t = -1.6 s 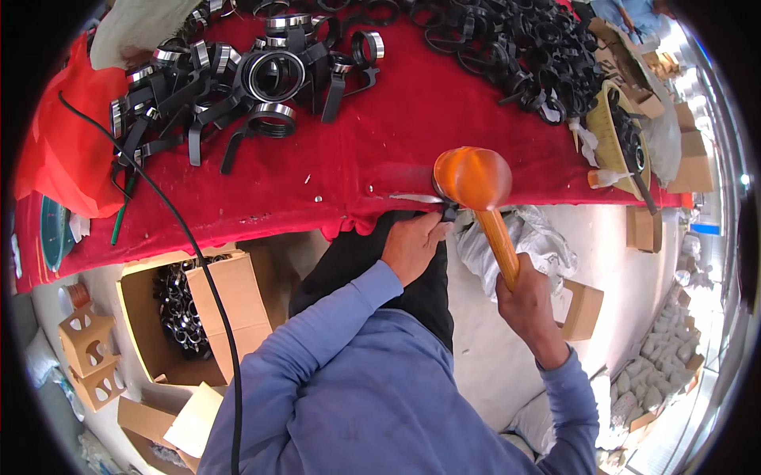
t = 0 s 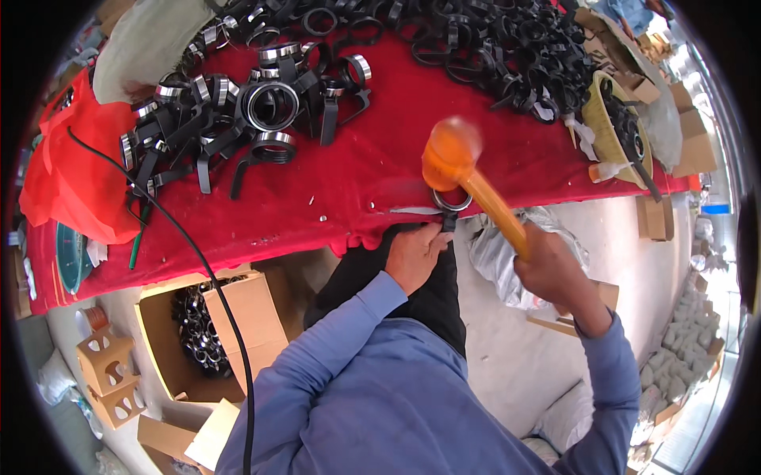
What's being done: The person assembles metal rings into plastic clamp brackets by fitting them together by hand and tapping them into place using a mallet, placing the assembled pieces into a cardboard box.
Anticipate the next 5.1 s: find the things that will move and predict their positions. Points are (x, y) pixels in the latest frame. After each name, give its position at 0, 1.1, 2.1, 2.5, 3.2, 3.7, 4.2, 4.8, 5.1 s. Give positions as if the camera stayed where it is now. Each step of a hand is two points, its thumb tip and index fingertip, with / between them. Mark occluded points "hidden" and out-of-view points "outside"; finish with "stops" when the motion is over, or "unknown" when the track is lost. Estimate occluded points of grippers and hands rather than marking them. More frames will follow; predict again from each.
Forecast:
orange mallet with wooden handle: (466, 176) (496, 106) (468, 85) (464, 87) (464, 86) (516, 139) (532, 250) (460, 195) (442, 164)
black clamp bracket with metal ring: (451, 198) (343, 281) hidden hidden hidden hidden hidden hidden hidden
black clamp bracket with metal ring: (271, 148) (271, 148) (267, 153) (290, 170) (334, 183) (417, 194) (422, 197) (425, 203) (429, 198)
left hand: (448, 235)/(437, 241) (336, 317)/(334, 300) (243, 181)/(229, 173) (266, 194)/(251, 186) (356, 235)/(360, 233) (424, 239)/(420, 237) (430, 241)/(425, 238) (434, 238)/(419, 244) (437, 239)/(420, 246)
right hand: (523, 254)/(528, 241) (477, 202)/(485, 193) (458, 166)/(464, 161) (455, 166)/(461, 161) (455, 166)/(461, 161) (493, 231)/(502, 226) (486, 302)/(494, 298) (507, 267)/(515, 258) (505, 248)/(511, 233)

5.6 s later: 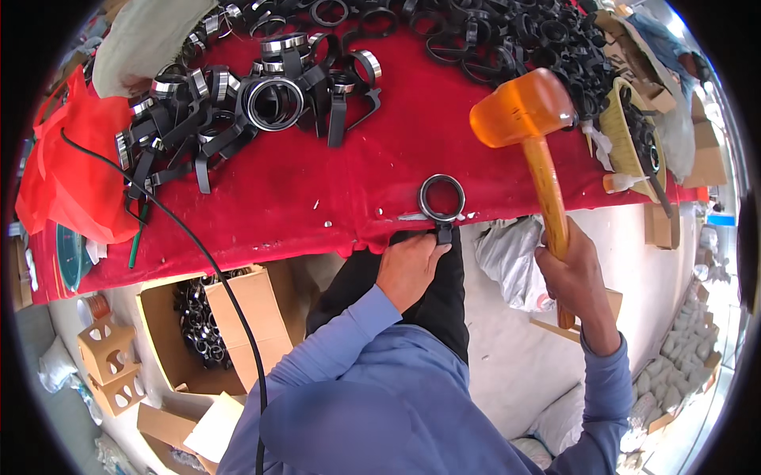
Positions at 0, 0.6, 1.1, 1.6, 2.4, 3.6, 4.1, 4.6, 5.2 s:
orange mallet with wooden handle: (531, 138) (499, 184) (552, 189) (517, 106) (485, 90) (488, 143) (459, 198) (462, 165) (535, 195)
black clamp bracket with metal ring: (441, 199) (436, 204) (436, 200) (425, 227) (402, 210) (437, 198) (439, 212) (436, 202) (437, 200)
left hand: (446, 247)/(431, 251) (441, 249)/(432, 249) (437, 249)/(433, 244) (436, 274)/(445, 254) (429, 263)/(431, 251) (443, 250)/(429, 250) (444, 249)/(430, 249) (440, 247)/(426, 247) (438, 247)/(429, 245)
right hand: (537, 258)/(542, 242) (517, 285)/(520, 279) (517, 292)/(528, 287) (485, 193)/(493, 189) (468, 179)/(474, 173) (510, 268)/(525, 245) (506, 275)/(515, 264) (518, 264)/(526, 247) (514, 289)/(523, 282)

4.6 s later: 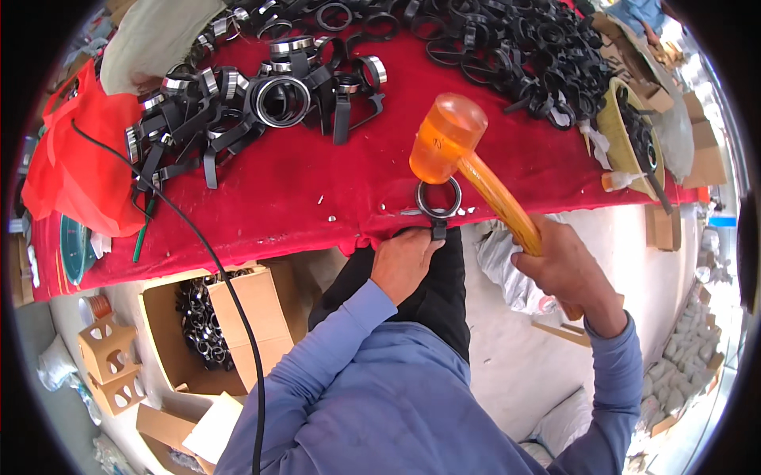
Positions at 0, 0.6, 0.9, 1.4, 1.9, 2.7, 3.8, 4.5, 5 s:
orange mallet with wooden handle: (465, 160) (536, 192) (533, 231) (572, 164) (464, 90) (468, 95) (487, 89) (494, 236) (547, 241)
black clamp bracket with metal ring: (439, 198) (440, 197) (433, 196) (429, 217) (380, 231) hidden hidden hidden hidden
black clamp bracket with metal ring: (346, 85) (346, 85) (346, 85) (346, 85) (346, 85) (346, 85) (424, 197) (437, 199) (439, 198)
left hand: (442, 243)/(429, 243) (441, 242)/(432, 241) (438, 243)/(427, 243) (434, 266)/(439, 249) (401, 287)/(412, 266) (282, 258)/(274, 254) (432, 251)/(432, 244) (443, 246)/(426, 248) (442, 245)/(425, 248)
right hand: (520, 257)/(528, 242) (516, 284)/(525, 278) (502, 300)/(509, 296) (510, 254)/(518, 251) (458, 178)/(463, 172) (459, 183)/(465, 178) (462, 175)/(468, 168) (479, 308)/(489, 306) (501, 305)/(510, 302)

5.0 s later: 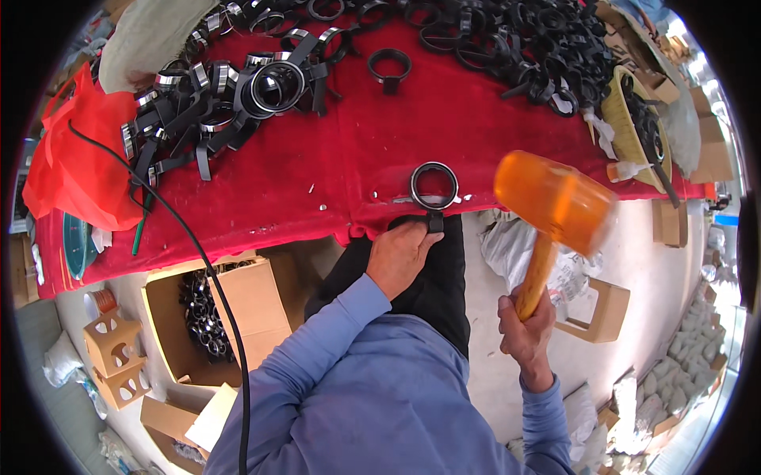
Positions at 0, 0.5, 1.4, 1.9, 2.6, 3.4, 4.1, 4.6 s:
orange mallet with wooden handle: (548, 233) (549, 200) (479, 153) (482, 156) (486, 203) (524, 230) (488, 213) (514, 185)
left hand: (439, 236)/(421, 239) (438, 235)/(420, 238) (443, 234)/(426, 237) (435, 236)/(418, 237) (429, 234)/(415, 235) (427, 248)/(434, 243) (440, 237)/(423, 239) (435, 231)/(416, 234)
right hand: (500, 299)/(509, 296) (522, 278)/(537, 272) (523, 245)/(528, 227) (518, 252)/(523, 239) (490, 292)/(500, 287) (478, 300)/(487, 295) (478, 293)/(487, 289) (509, 273)/(523, 265)

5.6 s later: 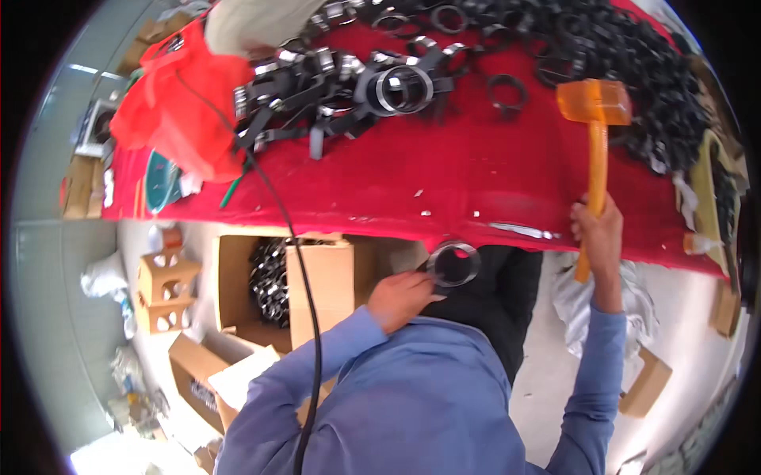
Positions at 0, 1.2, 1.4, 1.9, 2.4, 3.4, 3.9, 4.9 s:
orange mallet with wooden handle: (597, 125) (588, 120) (587, 121) (585, 119) (588, 250) (542, 187) (582, 162) (572, 184)
black clamp bracket with metal ring: (507, 93) (501, 87) (514, 97) (521, 213) (518, 211) (523, 214) stops
left hand: (435, 298)/(431, 286) (489, 114)/(484, 113) (501, 121)/(494, 120) (508, 265)/(505, 254) (516, 260)/(507, 257) stops
right hand: (578, 202)/(582, 198) (567, 199)/(572, 195) (566, 200)/(572, 197) (567, 201)/(571, 200) (551, 311)/(562, 311) (588, 281)/(600, 272) (588, 281)/(603, 263) (596, 279)/(606, 269)

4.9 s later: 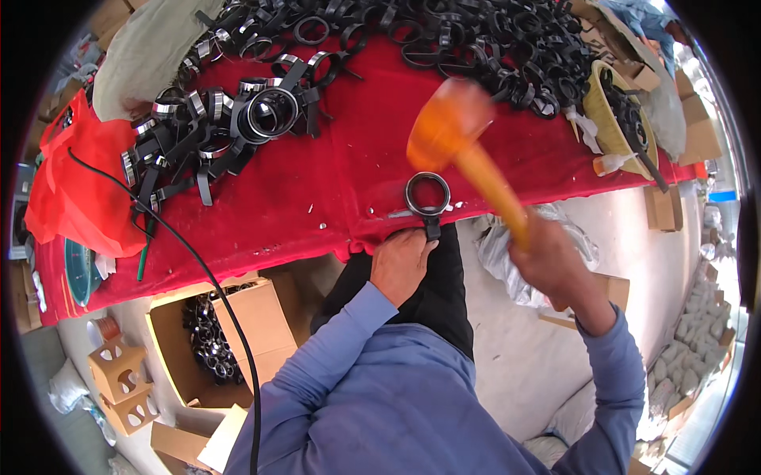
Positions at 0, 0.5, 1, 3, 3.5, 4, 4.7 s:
orange mallet with wooden handle: (466, 152) (459, 163) (468, 228) (455, 90) (458, 95) (456, 94) (453, 91)
black clamp bracket with metal ring: (427, 195) (430, 199) (432, 223) (415, 255) (246, 322) hidden hidden
left hand: (434, 242)/(424, 241) (437, 244)/(429, 241) (435, 246)/(422, 246) (412, 269)/(425, 256) (264, 351)/(261, 347) (281, 292)/(272, 290) (330, 47)/(325, 42)
right hand: (517, 233)/(525, 220) (517, 242)/(521, 229) (493, 283)/(502, 278) (457, 174)/(463, 167) (461, 180)/(466, 172) (459, 178)/(464, 171) (455, 173)/(460, 169)

